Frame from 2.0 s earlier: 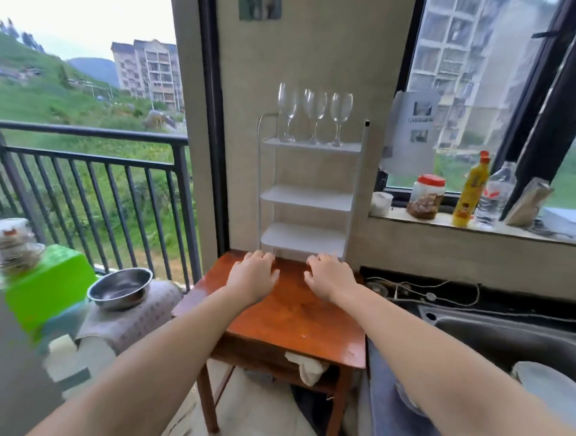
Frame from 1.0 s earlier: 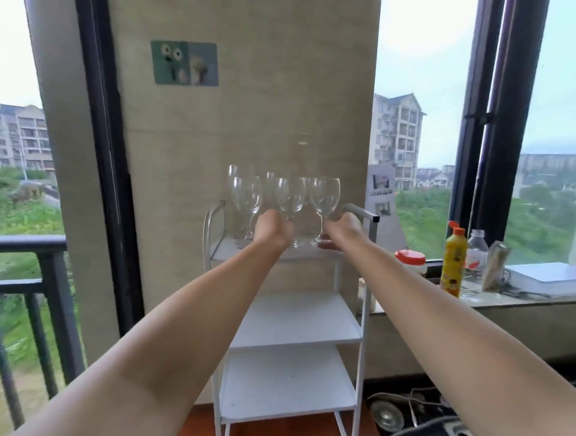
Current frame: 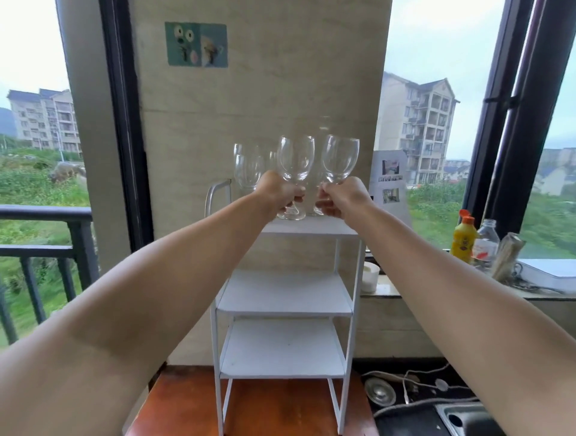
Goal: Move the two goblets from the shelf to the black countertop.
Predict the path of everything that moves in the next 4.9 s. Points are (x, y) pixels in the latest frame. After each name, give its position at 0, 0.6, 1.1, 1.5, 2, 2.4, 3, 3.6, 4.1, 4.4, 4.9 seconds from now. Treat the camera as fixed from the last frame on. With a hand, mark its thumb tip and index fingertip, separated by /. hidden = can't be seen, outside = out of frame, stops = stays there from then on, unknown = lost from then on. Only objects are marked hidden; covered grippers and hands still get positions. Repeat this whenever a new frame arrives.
small clear goblet: (295, 171) (345, 288) outside hidden hidden hidden hidden hidden hidden hidden hidden
small clear goblet: (337, 169) (418, 298) outside hidden hidden hidden hidden hidden hidden hidden hidden
left hand: (301, 192)/(300, 200) (359, 319)/(354, 329) outside unknown
right hand: (324, 190)/(319, 193) (395, 319)/(387, 327) outside unknown

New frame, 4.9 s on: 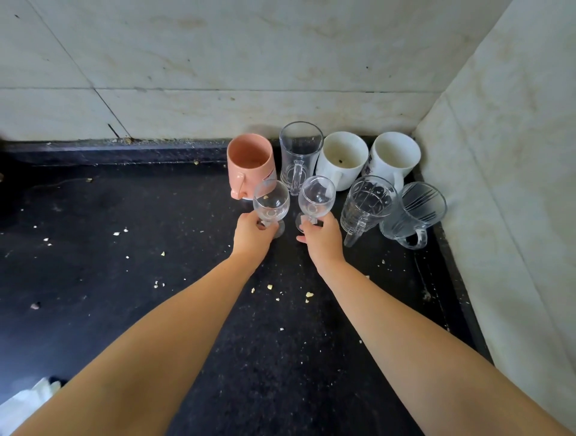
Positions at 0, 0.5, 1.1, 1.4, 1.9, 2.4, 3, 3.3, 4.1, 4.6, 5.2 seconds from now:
left hand: (277, 222)/(273, 219) (205, 242)/(210, 240) outside unknown
right hand: (304, 219)/(309, 211) (247, 252)/(242, 258) outside unknown

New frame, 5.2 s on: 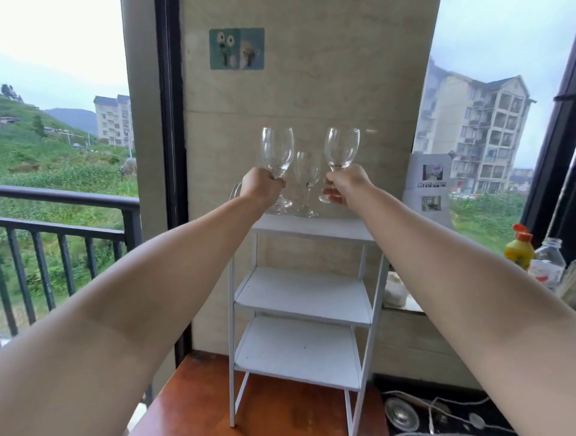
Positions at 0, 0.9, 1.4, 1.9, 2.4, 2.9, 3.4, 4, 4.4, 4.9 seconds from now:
small clear goblet: (278, 165) (260, 276) outside hidden hidden hidden hidden hidden hidden hidden
small clear goblet: (340, 159) (349, 305) outside hidden hidden hidden hidden hidden hidden hidden
left hand: (283, 181)/(280, 191) (265, 307)/(265, 325) outside unknown
right hand: (331, 180)/(327, 178) (334, 327)/(326, 335) outside unknown

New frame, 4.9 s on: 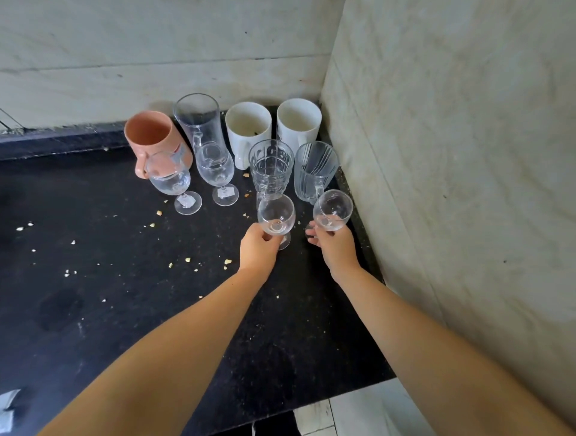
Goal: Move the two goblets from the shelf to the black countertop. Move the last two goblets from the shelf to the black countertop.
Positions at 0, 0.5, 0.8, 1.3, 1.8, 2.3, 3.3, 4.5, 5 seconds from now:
left hand: (280, 230)/(275, 228) (270, 241)/(265, 226) (229, 242)/(225, 225) outside unknown
right hand: (314, 224)/(315, 218) (318, 241)/(327, 227) (273, 264)/(267, 266) (22, 328)/(28, 317) unknown

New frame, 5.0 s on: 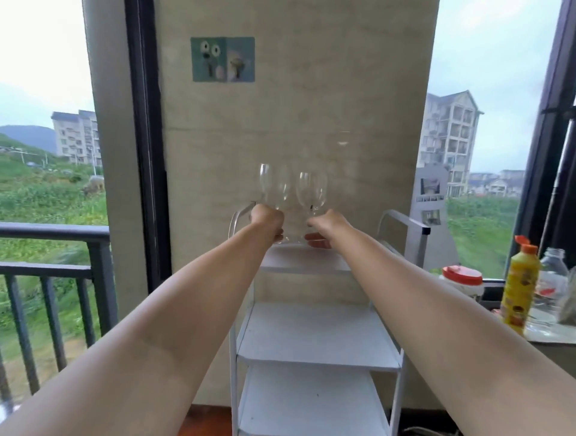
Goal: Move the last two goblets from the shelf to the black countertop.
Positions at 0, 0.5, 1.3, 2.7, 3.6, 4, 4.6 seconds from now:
large clear goblet: (312, 200) (316, 200) (407, 193) hidden hidden hidden hidden
left hand: (276, 221)/(276, 220) (279, 215)/(279, 217) (303, 215)/(315, 236) unknown
right hand: (309, 225)/(309, 224) (310, 220)/(304, 218) (387, 219)/(373, 232) unknown

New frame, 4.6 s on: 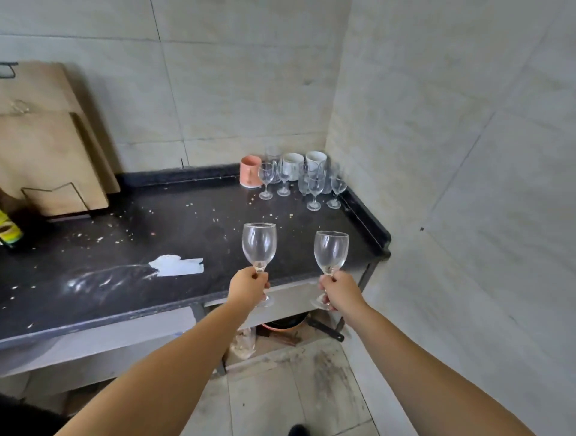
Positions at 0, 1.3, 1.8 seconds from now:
large clear goblet: (259, 256) (264, 191) (268, 199)
large clear goblet: (330, 262) (291, 191) (291, 197)
left hand: (262, 276)/(266, 284) (266, 195)/(267, 199) (269, 201)/(267, 204)
right hand: (326, 280)/(320, 284) (286, 193)/(283, 199) (285, 200)/(282, 204)

